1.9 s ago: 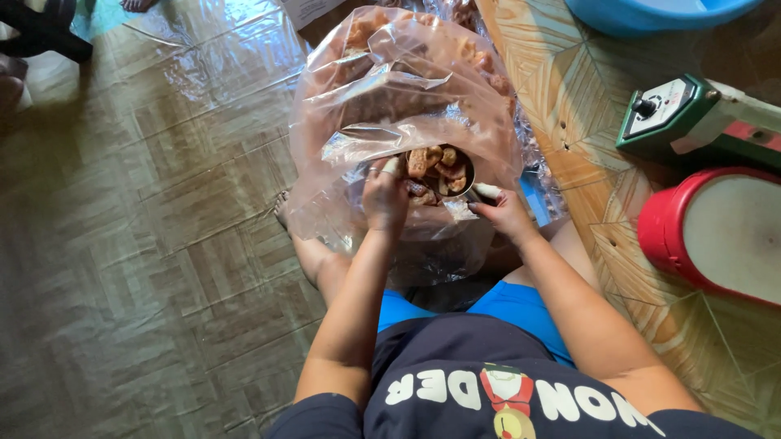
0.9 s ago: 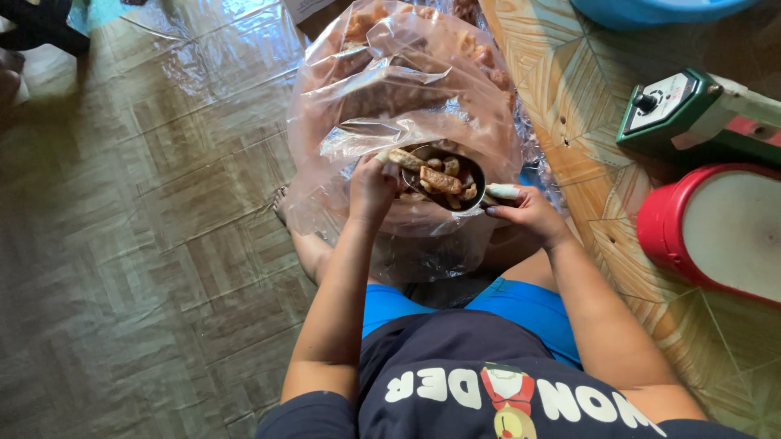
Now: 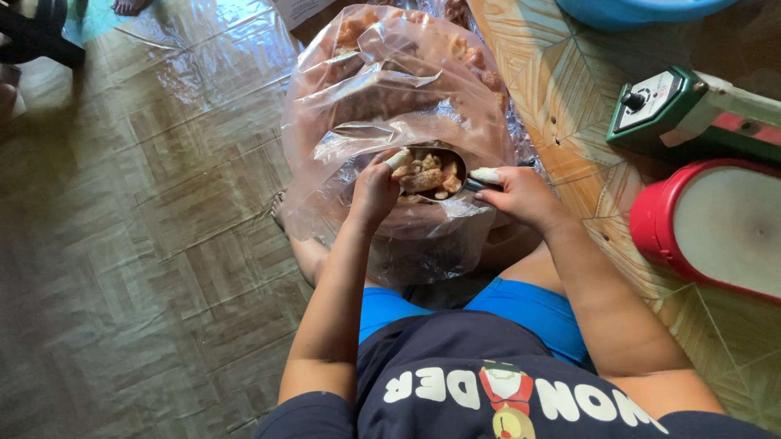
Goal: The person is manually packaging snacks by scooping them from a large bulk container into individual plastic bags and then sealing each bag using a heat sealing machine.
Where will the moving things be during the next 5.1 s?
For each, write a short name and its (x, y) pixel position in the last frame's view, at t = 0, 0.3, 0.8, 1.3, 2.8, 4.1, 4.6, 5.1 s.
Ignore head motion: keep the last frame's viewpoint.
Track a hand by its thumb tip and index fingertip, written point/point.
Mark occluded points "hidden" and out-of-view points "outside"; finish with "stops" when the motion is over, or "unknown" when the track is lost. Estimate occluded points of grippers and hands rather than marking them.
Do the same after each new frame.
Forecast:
metal scoop: (439, 173) (426, 173) (410, 171) (402, 176) (445, 176) stops
small clear snack bag: (402, 178) (406, 177) (395, 174) (364, 171) outside outside outside outside
green heat sealer with hinged arm: (708, 118) (708, 118) (708, 118) (708, 118) (708, 118) (708, 118) (708, 118) (699, 138)
left hand: (398, 180)/(408, 157) (396, 176)/(403, 159) (392, 183)/(385, 178) (354, 180)/(347, 186) outside (742, 83)/(741, 22) (673, 65)/(686, 22) (780, 46)/outside
right hand: (475, 201)/(484, 192) (455, 188)/(464, 188) (444, 172)/(444, 179) (435, 190)/(442, 184) outside outside outside/(735, 15) outside

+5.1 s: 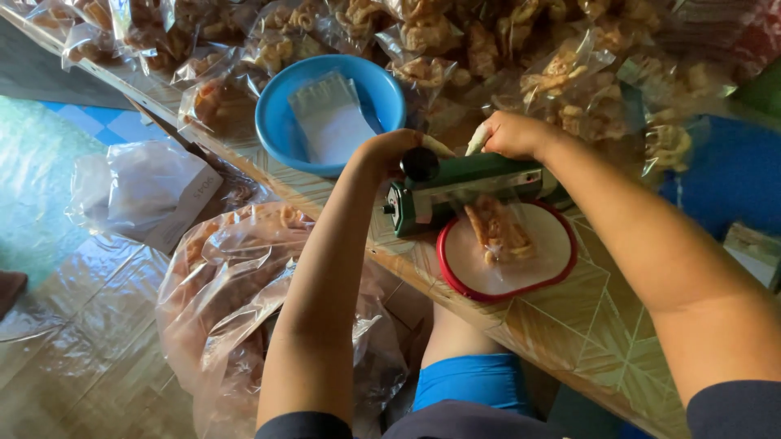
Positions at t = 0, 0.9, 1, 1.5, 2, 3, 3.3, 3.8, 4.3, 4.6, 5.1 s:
metal scoop: (289, 337) (289, 337) (289, 337) (289, 337) (289, 337) (289, 337) (282, 344) (284, 326) (292, 330) (303, 329) (292, 340)
small clear snack bag: hidden hidden hidden hidden hidden (309, 121) (280, 175) (203, 431) (232, 428) (250, 437) (221, 423)
green heat sealer with hinged arm: (476, 183) (490, 173) (485, 172) (509, 173) (501, 160) (482, 157) stops
left hand: (429, 156)/(441, 151) (471, 101)/(442, 126) (470, 102)/(442, 130) (463, 97)/(439, 126) (473, 78)/(446, 122) (324, 142)/(323, 133) (238, 196)/(238, 178) outside (227, 428)/(216, 421) (225, 431)/(224, 429) (217, 435)/(195, 415)
right hand: (484, 156)/(473, 156) (512, 114)/(509, 95) (539, 144)/(537, 127) (512, 217)/(493, 184) (505, 231)/(491, 197) (500, 285)/(481, 241) (351, 344)/(340, 329) (326, 319)/(328, 313) (331, 305)/(333, 306) (337, 321)/(338, 314) (324, 338)/(326, 329)

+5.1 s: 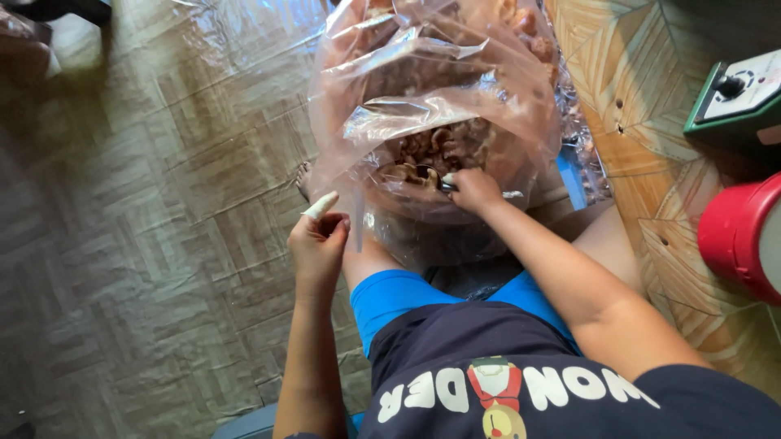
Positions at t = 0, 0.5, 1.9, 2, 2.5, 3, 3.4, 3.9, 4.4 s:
metal scoop: (423, 179) (463, 159) (444, 161) (447, 159) (447, 152) stops
small clear snack bag: (355, 217) (414, 169) (428, 161) (427, 155) (398, 162) (543, 225) outside outside outside
left hand: (347, 225)/(337, 195) (411, 173)/(411, 169) (421, 154)/(416, 132) (419, 152)/(413, 121) (380, 158)/(383, 135) (530, 128)/(604, 31) outside outside outside
right hand: (452, 197)/(455, 189) (491, 195)/(495, 173) (487, 166)/(488, 177) (489, 167)/(489, 177) (482, 180)/(486, 168) (524, 252)/(518, 188) outside outside outside

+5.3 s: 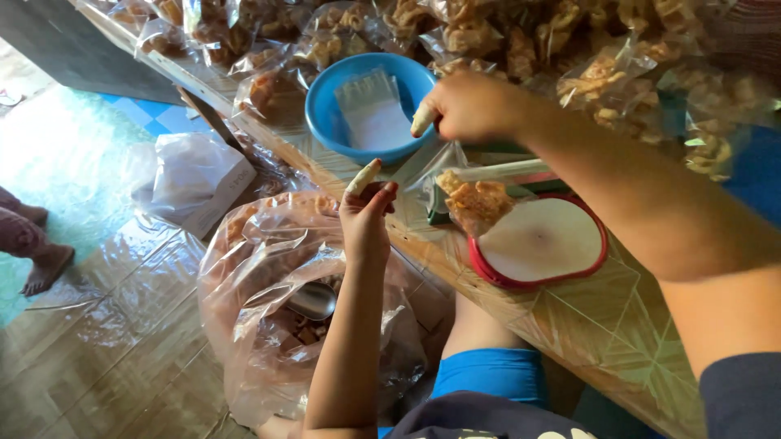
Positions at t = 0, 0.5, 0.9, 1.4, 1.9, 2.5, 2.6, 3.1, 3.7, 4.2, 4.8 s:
small clear snack bag: (466, 195) (520, 217) (530, 221) (531, 206) (531, 197) (532, 193) (532, 193) (550, 172) hidden hidden hidden
small clear snack bag: hidden hidden hidden hidden hidden hidden hidden hidden (378, 110) (283, 221) (245, 411)
green heat sealer with hinged arm: (519, 171) (519, 167) (509, 187) (515, 178) (536, 172) (542, 167) (539, 165) (506, 173) stops
left hand: (391, 189)/(377, 163) (456, 166)/(460, 151) (480, 153)/(497, 141) (497, 110)/(479, 121) (517, 91)/(482, 118) (519, 84)/(483, 114) (522, 84)/(484, 116) (438, 51)/(420, 88) (390, 137)/(391, 129) (252, 235)/(242, 212) (235, 403)/(222, 398)
right hand: (455, 133)/(416, 132) (524, 135)/(508, 134) (527, 147)/(516, 150) (528, 131)/(521, 123) (562, 202)/(551, 177) (543, 204)/(532, 169) (543, 206)/(532, 170) (626, 183)/(601, 177) (590, 259)/(565, 198) (374, 314)/(364, 298) (360, 301)/(365, 294)

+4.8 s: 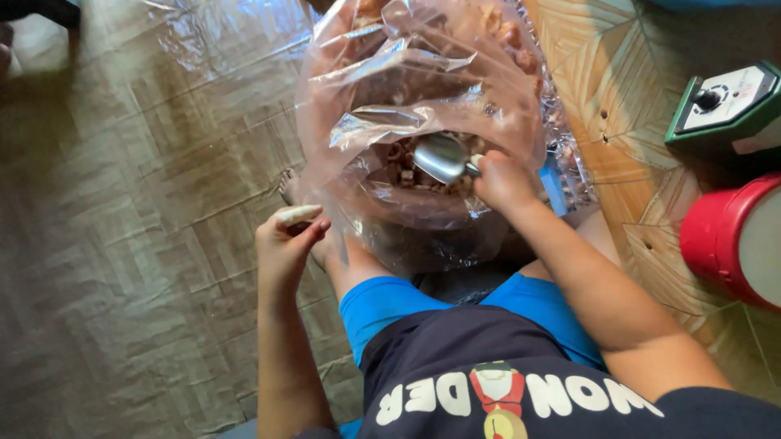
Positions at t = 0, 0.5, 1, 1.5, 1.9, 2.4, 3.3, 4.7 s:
metal scoop: (442, 159) (446, 163) (436, 174) (431, 185) (428, 181) (455, 173) (478, 182) (462, 193)
small clear snack bag: (338, 234) (366, 228) (357, 223) (354, 216) (359, 207) (412, 186) (435, 184) (439, 192)
left hand: (332, 221)/(320, 209) (347, 228)/(354, 210) (350, 223)/(343, 199) (347, 220)/(343, 189) (351, 202)/(346, 178) (404, 186)/(404, 166) (429, 173)/(423, 173) (432, 178)/(427, 168)
right hand: (478, 181)/(485, 176) (475, 175)/(477, 177) (471, 185)/(469, 182) (461, 200)/(460, 192) (447, 201)/(450, 191) (482, 209)/(488, 187) (511, 220)/(513, 195) (500, 205)/(505, 199)

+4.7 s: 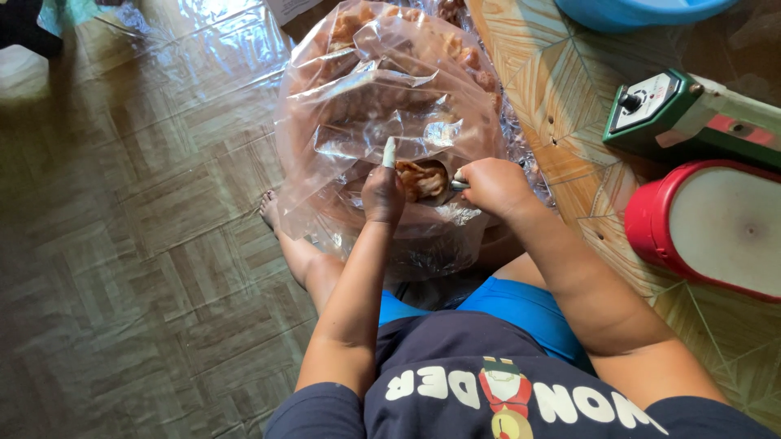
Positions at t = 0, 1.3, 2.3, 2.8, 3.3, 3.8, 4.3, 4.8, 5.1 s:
metal scoop: (428, 182) hidden (416, 169) (416, 169) (416, 169) (416, 169) (416, 169) hidden hidden
small clear snack bag: (409, 185) (428, 193) outside outside outside outside (754, 175) (763, 204) (763, 188)
green heat sealer with hinged arm: (704, 121) (704, 121) (704, 121) (704, 121) (704, 121) (704, 121) (704, 121) (678, 154) (687, 142)
left hand: (401, 172)/(396, 163) (441, 116)/(452, 60) outside outside outside (705, 72)/(702, 17) (721, 66)/(741, 37) (774, 65)/outside outside
right hand: (465, 195)/(469, 190) (460, 234)/(455, 150) outside outside outside outside outside outside outside

